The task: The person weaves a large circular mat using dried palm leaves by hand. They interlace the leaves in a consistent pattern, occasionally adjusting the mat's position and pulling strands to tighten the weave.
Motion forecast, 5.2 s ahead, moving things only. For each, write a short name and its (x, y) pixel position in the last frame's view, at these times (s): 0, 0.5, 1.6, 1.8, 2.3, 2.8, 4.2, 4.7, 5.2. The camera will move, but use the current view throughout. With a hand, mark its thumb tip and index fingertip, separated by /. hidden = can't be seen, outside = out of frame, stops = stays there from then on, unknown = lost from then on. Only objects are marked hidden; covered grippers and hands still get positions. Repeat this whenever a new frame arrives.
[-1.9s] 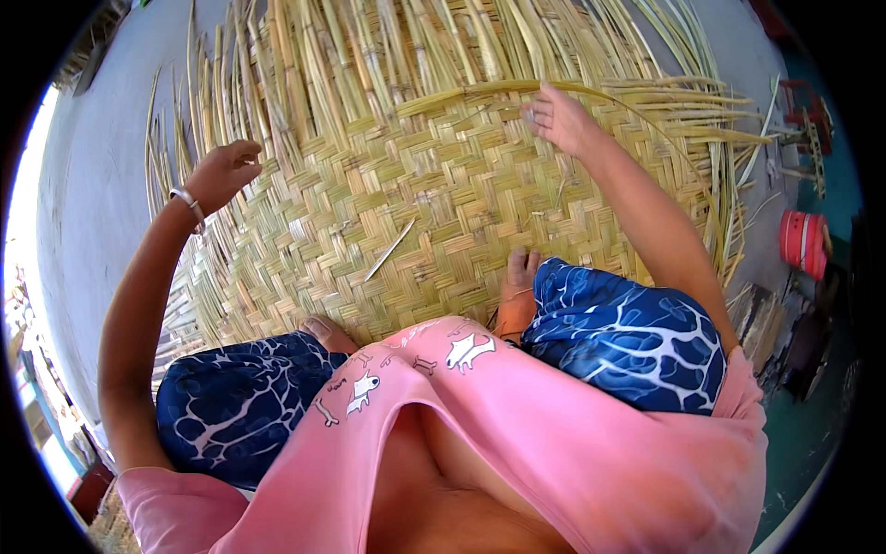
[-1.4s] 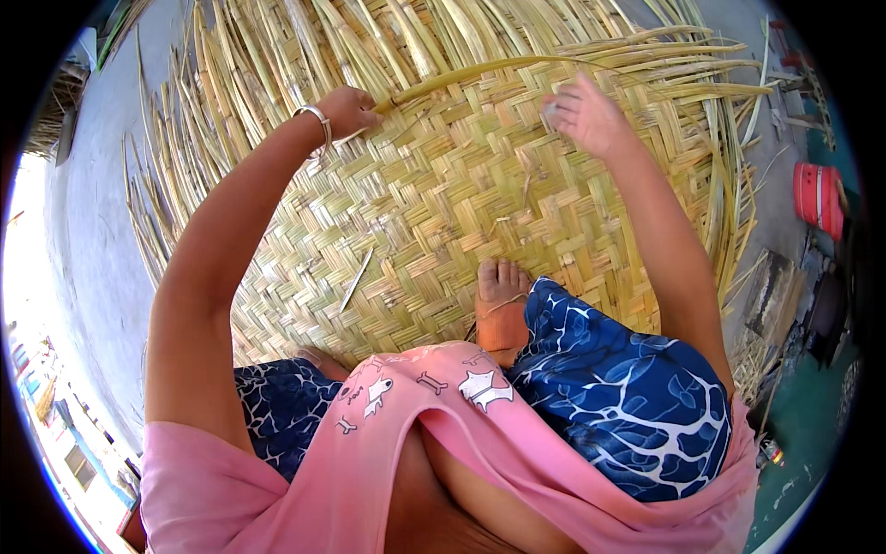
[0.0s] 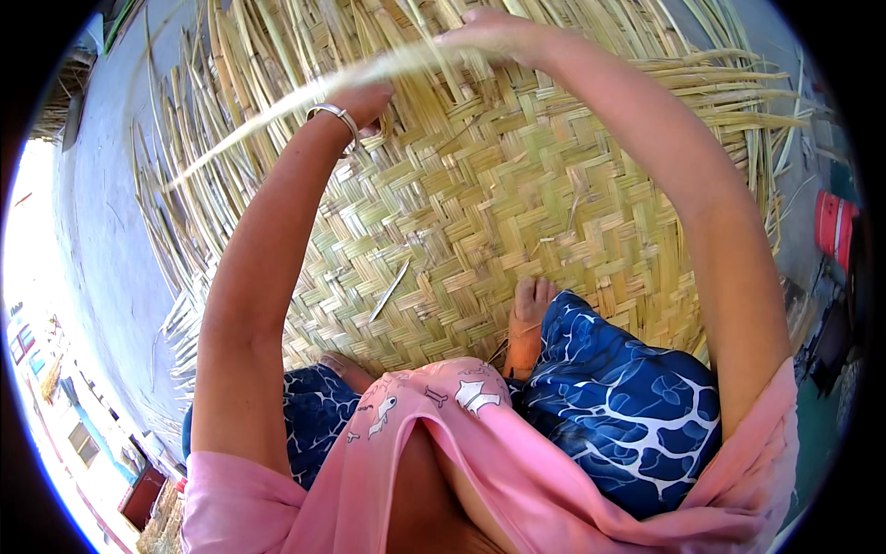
long yellow-green palm strip: (353, 73) (148, 35) outside outside outside (542, 12) (640, 85) stops
left hand: (389, 86)/(379, 94) (378, 68)/(381, 66) (414, 51)/(431, 53) (417, 57)/(434, 57) (448, 68)/(457, 75) (399, 87)/(409, 80) (437, 124)/(428, 90) (435, 128)/(428, 94) (446, 116)/(432, 77)
right hand: (446, 47)/(454, 51) (453, 47)/(456, 42) (463, 2)/outside outside outside/(424, 7) (512, 35)/(520, 39) (745, 51)/(748, 59) (755, 61)/(753, 60) unknown

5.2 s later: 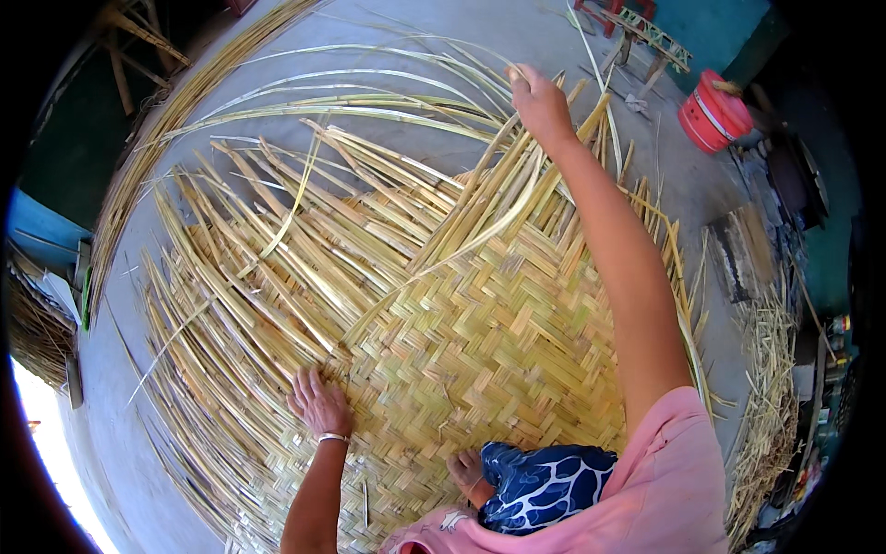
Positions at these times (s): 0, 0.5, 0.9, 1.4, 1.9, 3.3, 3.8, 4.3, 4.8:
flat yellow palm strip: (509, 72) (417, 225) (409, 259) (456, 205) (419, 254) (382, 287) (317, 298) (309, 273) (297, 309)
left hand: (333, 385)/(310, 365) (359, 235)/(355, 216) (368, 284)/(368, 287) (298, 293)/(308, 292) (483, 471)/(496, 467) (374, 324)/(359, 325) (344, 312)/(337, 313) (337, 307)/(337, 305) (315, 305)/(322, 299)
right hand: (513, 78)/(513, 73) (473, 213)/(452, 193) (465, 238)/(435, 227) (521, 136)/(551, 94) (367, 309)/(351, 335) (392, 258)/(395, 251) (365, 246)/(364, 233) (380, 243)/(387, 230) (369, 248)/(367, 240)

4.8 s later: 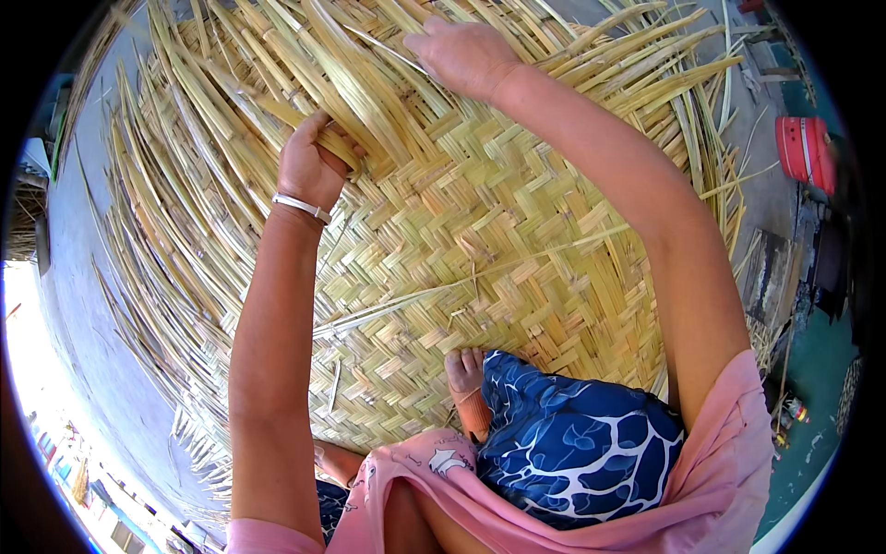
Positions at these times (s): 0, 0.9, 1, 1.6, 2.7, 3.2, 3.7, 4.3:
flat yellow palm strip: (298, 118) hidden hidden (391, 80) (445, 35) (520, 56) (512, 67) (515, 65)
left hand: (325, 116)/(338, 109) (361, 86)/(376, 83) (361, 86)/(375, 84) (390, 112)/(401, 101) (356, 120)/(363, 116) (339, 113)/(348, 107) (374, 116)/(360, 113) (390, 80)/(362, 67)
right hand: (428, 56)/(428, 46) (371, 18)/(364, 40) (369, 6)/(352, 33) (388, 40)/(379, 38) (434, 59)/(449, 53) (478, 81)/(488, 92) stops

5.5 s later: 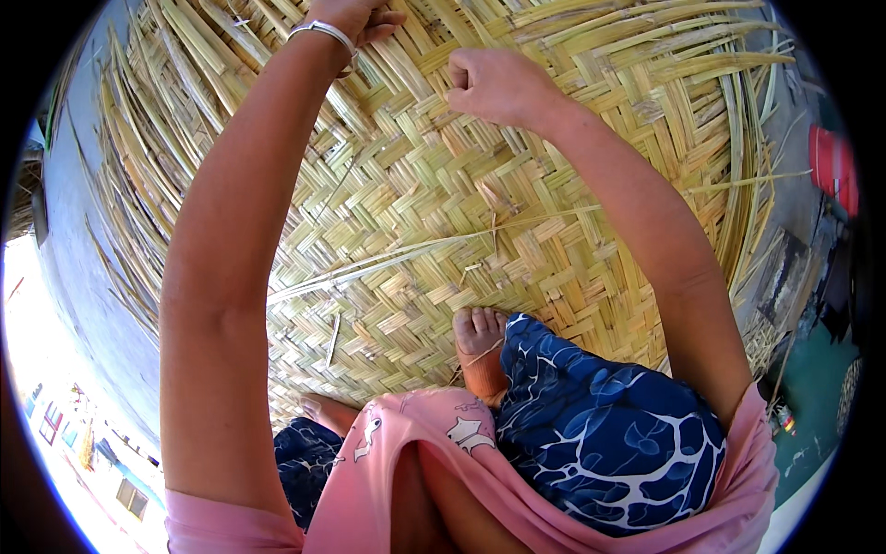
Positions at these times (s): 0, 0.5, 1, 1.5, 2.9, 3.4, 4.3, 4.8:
left hand: outside outside outside (359, 4)/(361, 11) outside (412, 61)/(406, 62) (449, 104)/(429, 89) (441, 94)/(443, 82)
right hand: (462, 96)/(468, 85) (461, 92)/(465, 76) (458, 94)/(465, 77) (470, 84)/(481, 74) (414, 13)/(413, 11) (427, 5)/(421, 9) (404, 9)/(406, 13) (375, 9)/(370, 10)

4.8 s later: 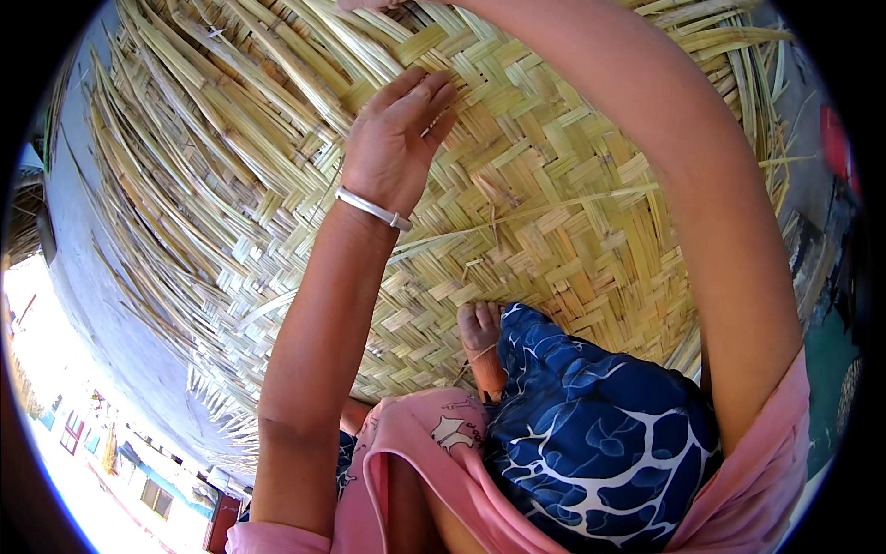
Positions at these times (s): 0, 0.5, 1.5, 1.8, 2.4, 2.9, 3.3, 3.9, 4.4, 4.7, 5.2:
left hand: (424, 86)/(428, 72) (425, 107)/(422, 90) (433, 95)/(429, 92) (433, 94)/(431, 92) (434, 95)/(431, 92) (434, 105)/(420, 101) (435, 103)/(418, 101) (386, 74)/(365, 60) (393, 45)/(381, 47) (386, 44)/(356, 33) (410, 75)/(412, 45)
right hand: (351, 2)/(347, 3) (364, 12)/(361, 8) (370, 10)/(370, 9) (368, 16)/(371, 14) (380, 18)/(385, 13) outside outside (448, 96)/(448, 70) (452, 119)/(450, 76) (483, 87)/(473, 54) outside

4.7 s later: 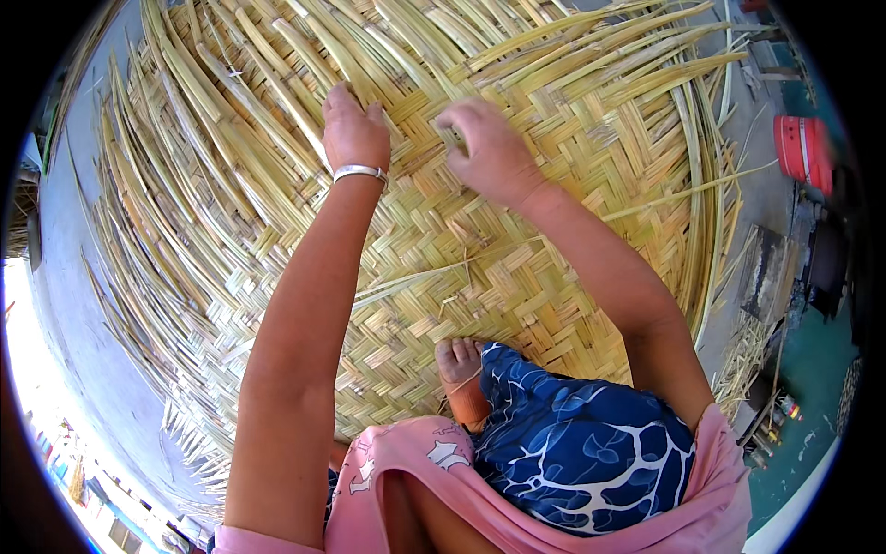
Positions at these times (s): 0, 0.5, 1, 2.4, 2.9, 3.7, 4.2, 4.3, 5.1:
long thin pale palm strip: (478, 258) (478, 258) (478, 258) (478, 258) (478, 258) (373, 273) (470, 218) (490, 208) (441, 213)
left hand: (377, 105)/(352, 93) (396, 133)/(398, 107) (425, 158)/(418, 132) (324, 217)/(296, 187) (332, 228)/(306, 196) (353, 302)/(343, 297) (325, 317)/(328, 302) (297, 322)/(302, 307) (249, 374)/(243, 367)
right hand: (455, 144)/(448, 116) (484, 54)/(494, 47) (470, 77)/(461, 63) (345, 175)/(317, 167) (351, 189)/(324, 172) (373, 312)/(372, 313) (436, 224)/(425, 225) (479, 204)/(468, 204) (672, 257)/(675, 256)

